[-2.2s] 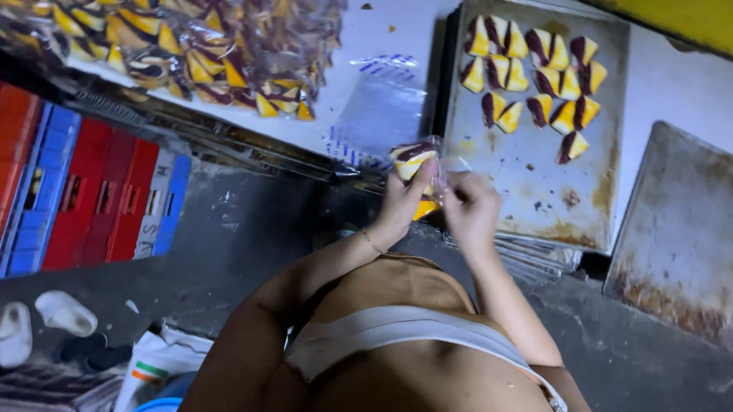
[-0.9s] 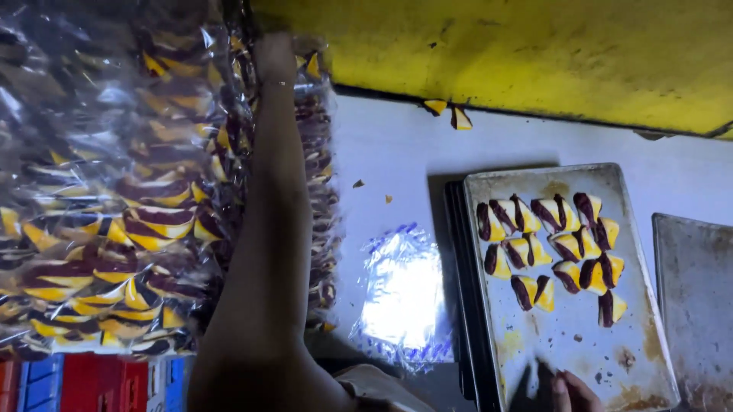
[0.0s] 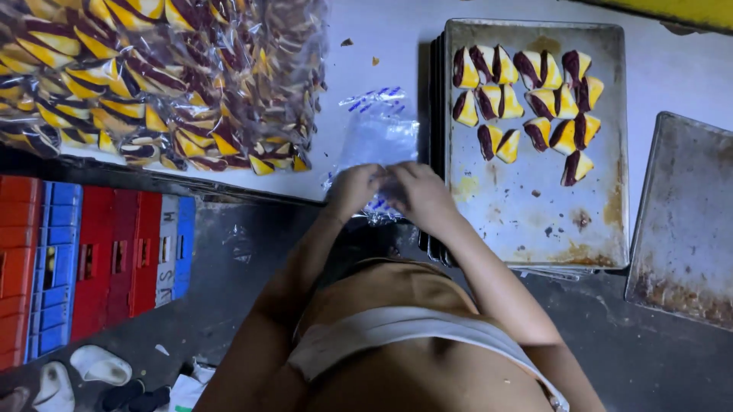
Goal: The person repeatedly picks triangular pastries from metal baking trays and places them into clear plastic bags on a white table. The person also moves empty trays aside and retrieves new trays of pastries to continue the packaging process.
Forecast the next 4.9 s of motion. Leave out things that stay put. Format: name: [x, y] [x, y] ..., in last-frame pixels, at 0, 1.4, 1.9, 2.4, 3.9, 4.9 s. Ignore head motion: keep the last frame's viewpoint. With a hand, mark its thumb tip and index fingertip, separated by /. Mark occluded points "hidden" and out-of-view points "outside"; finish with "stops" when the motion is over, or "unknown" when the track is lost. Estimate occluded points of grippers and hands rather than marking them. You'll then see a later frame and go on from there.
clear plastic bag: [378, 160] [387, 150] [402, 177] [400, 178] [392, 199] [405, 175]
pair of yellow and purple triangular pastries: [498, 143] [491, 162] [492, 161] [472, 174] hidden [394, 193]
yellow and purple triangular pastry: [576, 168] [576, 168] [576, 168] [576, 168] [576, 168] [497, 163]
left hand: [380, 180]/[382, 178] [377, 155]/[404, 154] [387, 183]/[411, 173] [405, 161]/[426, 148] [448, 222]/[467, 212] [389, 158]/[391, 160]
right hand: [393, 200]/[389, 170] [495, 163]/[497, 157] [494, 170]/[501, 154] [462, 182]/[472, 160] [401, 215]/[397, 205] [496, 178]/[511, 148]

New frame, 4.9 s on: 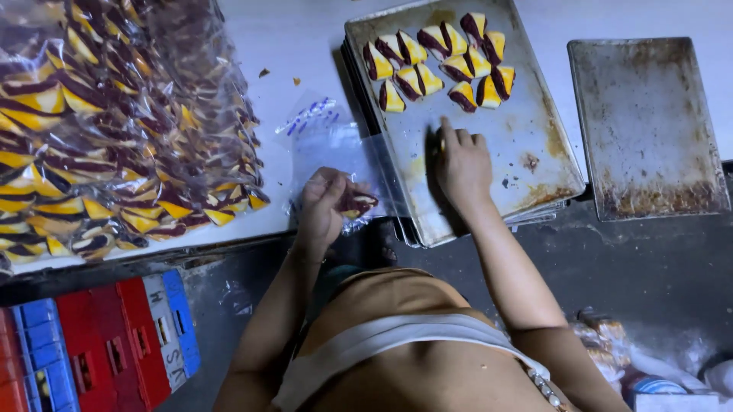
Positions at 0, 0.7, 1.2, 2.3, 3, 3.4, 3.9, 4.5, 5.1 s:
clear plastic bag: [361, 183] [352, 152] [395, 183] [312, 215] [339, 178] [358, 187] [389, 198] [352, 173] [314, 86]
pair of yellow and purple triangular pastries: [355, 204] [332, 179] [390, 205] [318, 233] [335, 204] [361, 213] [391, 227] [363, 198] hidden
yellow and purple triangular pastry: [442, 143] [423, 148] [408, 162] [286, 204] [311, 159] [333, 173] [365, 187] [321, 161] hidden
yellow and purple triangular pastry: [463, 96] [427, 145] [408, 158] [288, 199] [316, 159] [336, 169] [366, 181] [326, 156] hidden
yellow and purple triangular pastry: [391, 97] [391, 97] [391, 97] [410, 133] [414, 129] [466, 141] [499, 184] [356, 180] hidden
yellow and purple triangular pastry: [428, 80] [428, 80] [428, 80] [428, 80] [427, 105] [462, 127] [491, 173] [358, 174] hidden
left hand: [340, 172]/[343, 174] [323, 142]/[325, 140] [402, 170]/[398, 160] [299, 196]/[303, 189] [321, 162]/[333, 161] [341, 170]/[354, 166] [382, 188]/[386, 178] [351, 149]/[349, 139] [304, 74]/[307, 76]
right hand: [446, 157]/[449, 126] [427, 160]/[434, 142] [417, 180]/[417, 165] [423, 110]/[423, 101] [432, 116]/[428, 100] [450, 147]/[452, 119] [484, 199]/[486, 159] [396, 192]/[400, 153] [352, 83]/[344, 76]

